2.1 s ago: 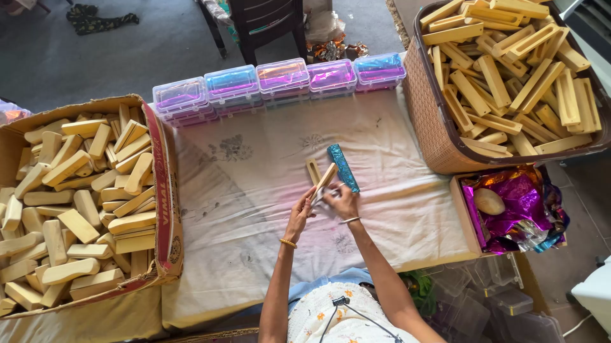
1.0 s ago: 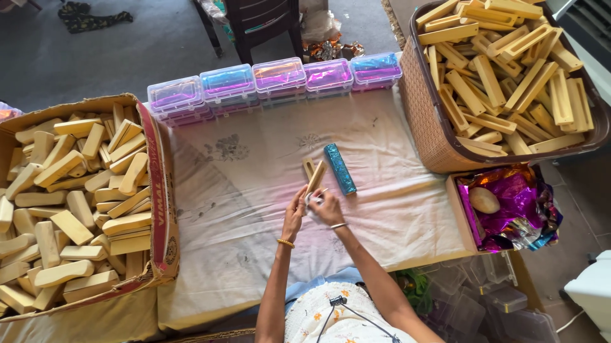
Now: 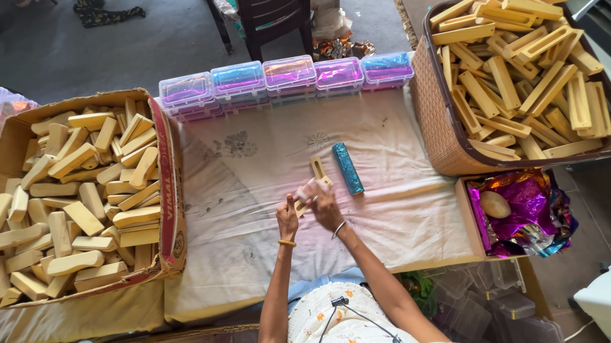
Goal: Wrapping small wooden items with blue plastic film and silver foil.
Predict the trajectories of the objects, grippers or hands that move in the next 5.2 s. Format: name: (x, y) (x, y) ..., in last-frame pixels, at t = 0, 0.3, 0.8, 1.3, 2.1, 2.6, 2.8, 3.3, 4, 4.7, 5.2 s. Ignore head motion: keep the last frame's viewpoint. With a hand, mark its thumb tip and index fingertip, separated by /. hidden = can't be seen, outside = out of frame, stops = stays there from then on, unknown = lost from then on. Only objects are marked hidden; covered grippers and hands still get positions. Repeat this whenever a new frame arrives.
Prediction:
slotted wooden block: (311, 194) (310, 188) (309, 195) (321, 203) (302, 182) (310, 180) (302, 179) (307, 179) (317, 184) (310, 191) (308, 202)
white wiping cloth: (311, 191) (300, 194) (311, 188) (331, 187) (300, 198) (313, 189) (321, 193) (312, 196) (322, 193) (315, 197) (317, 192)
left hand: (290, 195)/(301, 199) (289, 193)/(299, 202) (293, 197)/(299, 196) (313, 208)/(312, 201) (299, 197)/(300, 189) (304, 195)/(303, 182) (297, 192)/(294, 180) (300, 193)/(299, 180) (304, 195)/(307, 184) (296, 195)/(303, 192) (293, 192)/(307, 198)
right hand: (307, 199)/(304, 188) (298, 208)/(293, 191) (307, 197)/(303, 183) (338, 179)/(329, 187) (302, 197)/(298, 187) (308, 197)/(315, 183) (324, 189)/(324, 183) (306, 203)/(307, 193) (316, 196)/(317, 188) (310, 198)/(313, 191) (314, 193)/(310, 180)

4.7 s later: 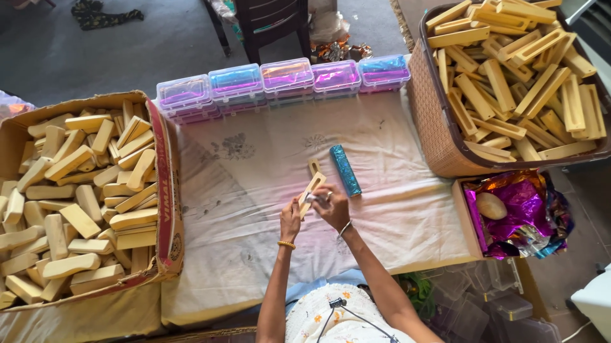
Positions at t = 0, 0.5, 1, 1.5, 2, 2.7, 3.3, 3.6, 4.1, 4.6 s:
slotted wooden block: (310, 192) (308, 203) (309, 208) (324, 203) (322, 208) (335, 196) (331, 192) (321, 195) (315, 200) (304, 202)
white wiping cloth: (315, 198) (317, 193) (327, 188) (344, 183) (350, 186) (325, 212) (324, 204) (327, 197) (326, 200) (323, 200)
left hand: (296, 197)/(303, 193) (294, 194)/(308, 199) (292, 201)/(305, 204) (309, 207)/(313, 205) (318, 209)/(314, 227) (325, 209)/(325, 228) (321, 209)/(321, 217) (314, 202)/(309, 187) (293, 195)/(294, 189) (279, 197)/(283, 193)
right hand: (310, 199)/(314, 193) (315, 195)/(310, 181) (328, 185)/(322, 189) (354, 176)/(337, 180) (345, 177)/(341, 181) (331, 187)/(330, 192) (314, 193)/(320, 197) (315, 199)/(328, 188) (324, 199)/(329, 192) (310, 213)/(322, 190)

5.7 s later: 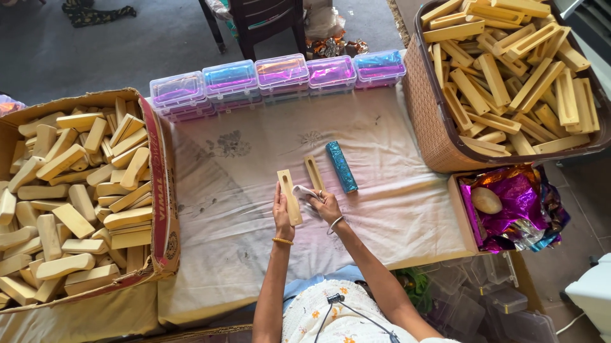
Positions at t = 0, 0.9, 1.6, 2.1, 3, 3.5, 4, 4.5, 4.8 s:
slotted wooden block: (289, 197) (308, 205) (291, 193) (295, 197) (306, 202) (304, 209) (309, 194) (317, 201) (324, 203)
white wiping cloth: (305, 192) (318, 191) (284, 190) (289, 196) (325, 180) (299, 194) (308, 197) (318, 195) (336, 188)
left hand: (283, 194)/(279, 181) (308, 198)/(308, 185) (274, 193)/(289, 181) (275, 196)/(292, 206) (299, 195)/(308, 201) (304, 201)/(312, 208) (304, 197)/(307, 202) (317, 203)/(314, 225) (314, 209)/(316, 223)
right hand: (307, 197)/(304, 192) (320, 188)/(321, 180) (289, 211)/(286, 198) (288, 211)/(283, 201) (330, 182)/(325, 172) (299, 196)/(294, 183) (313, 193)/(313, 189) (336, 183)/(316, 184) (347, 175)/(336, 177)

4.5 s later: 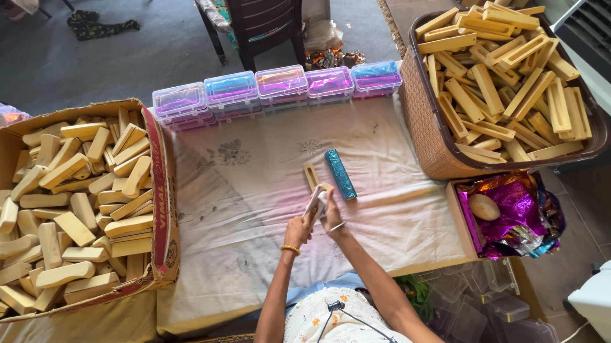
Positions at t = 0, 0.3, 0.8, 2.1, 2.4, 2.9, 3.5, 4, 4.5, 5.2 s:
slotted wooden block: (315, 206) (322, 208) (327, 214) (332, 216) (307, 209) (305, 204) (297, 199) (296, 205) stops
white wiping cloth: (316, 200) (334, 194) (338, 200) (314, 212) (326, 212) (330, 202) (332, 190) (282, 219) (309, 200) (305, 190)
left hand: (315, 209)/(312, 231) (312, 214)/(314, 228) (318, 218)/(317, 236) (311, 214)/(312, 204) (297, 208)/(292, 201) (288, 204)/(284, 199) (281, 207)/(278, 207) (274, 218)/(280, 212) stops
right hand: (334, 188)/(314, 189) (345, 181)/(334, 182) (350, 181)/(342, 188) (307, 217)/(312, 206) (313, 222)/(321, 208) (329, 193)/(328, 196) (334, 190)/(337, 180) (284, 226)/(280, 218) (305, 210)/(300, 202) (315, 194)/(305, 187)

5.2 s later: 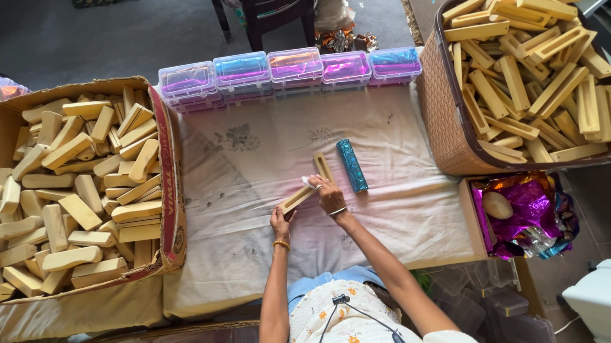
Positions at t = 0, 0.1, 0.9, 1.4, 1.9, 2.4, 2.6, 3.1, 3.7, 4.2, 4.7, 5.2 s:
slotted wooden block: (298, 198) (298, 197) (296, 200) (299, 196) (283, 186) stops
thin slotted wooden piece: (325, 172) (325, 172) (325, 172) (325, 172) (332, 179) (316, 197) (316, 191) (319, 186) stops
white wiping cloth: (309, 181) (311, 179) (306, 181) (282, 205) (341, 186) (330, 204) (331, 197) (338, 204) (336, 209) (337, 215) (331, 200) (333, 198)
left hand: (276, 204)/(282, 199) (276, 204)/(283, 199) (277, 207)/(284, 201) (266, 208)/(284, 204) (290, 204)/(296, 200) (320, 219)/(308, 199) (314, 212)/(311, 205) (307, 203)/(305, 202) (321, 204)/(306, 197) (327, 212)/(324, 188) (322, 208)/(318, 198) (325, 201)/(317, 188)
right hand: (319, 185)/(309, 177) (316, 194)/(304, 179) (299, 196)/(302, 175) (284, 218)/(276, 207) (333, 200)/(336, 185) (330, 198)/(326, 195) (333, 197)/(336, 191) (343, 199)/(350, 193) (335, 210)/(347, 199) (338, 209)/(336, 202) (345, 188)/(349, 183) (334, 194)/(338, 180)

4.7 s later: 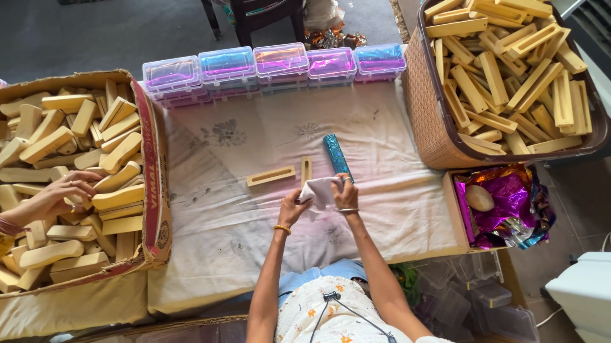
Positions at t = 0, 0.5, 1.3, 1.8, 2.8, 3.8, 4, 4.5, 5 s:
thin slotted wooden piece: (306, 177) (306, 177) (306, 177) (306, 177) (306, 177) (310, 187) (306, 187) stops
white wiping cloth: (320, 192) (321, 191) (309, 203) (308, 195) (317, 194) (336, 177) (299, 191) (314, 184) (322, 182)
left hand: (311, 200)/(306, 191) (313, 193)/(305, 181) (295, 185)/(309, 183) (301, 191)/(303, 182) (310, 193)/(308, 190) (303, 199)/(301, 190) (287, 197)/(289, 194) stops
right hand: (333, 181)/(337, 176) (323, 187)/(326, 172) (314, 193)/(317, 186) (311, 198)/(314, 188) (314, 199)/(318, 195) (335, 186)/(340, 170) (304, 201)/(297, 194) (308, 197)/(304, 186) (309, 199)/(308, 187)

